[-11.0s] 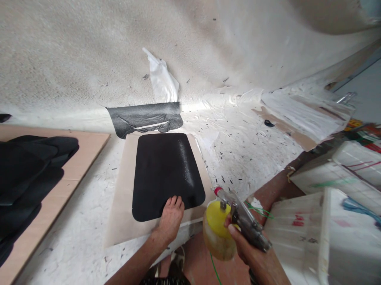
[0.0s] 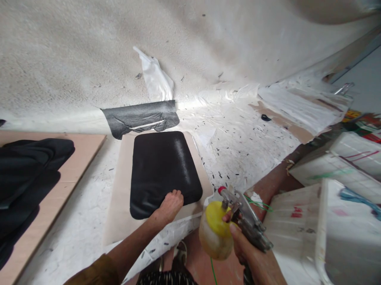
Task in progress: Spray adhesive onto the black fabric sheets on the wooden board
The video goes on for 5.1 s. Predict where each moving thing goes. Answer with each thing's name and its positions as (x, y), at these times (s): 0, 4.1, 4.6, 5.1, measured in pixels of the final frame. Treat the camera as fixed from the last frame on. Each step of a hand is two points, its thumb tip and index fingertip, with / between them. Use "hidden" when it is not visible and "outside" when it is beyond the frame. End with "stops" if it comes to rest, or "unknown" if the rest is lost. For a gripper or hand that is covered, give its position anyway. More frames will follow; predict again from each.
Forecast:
left hand: (174, 207)/(179, 203) (183, 220)/(188, 205) (186, 216)/(192, 204) (186, 218)/(192, 205)

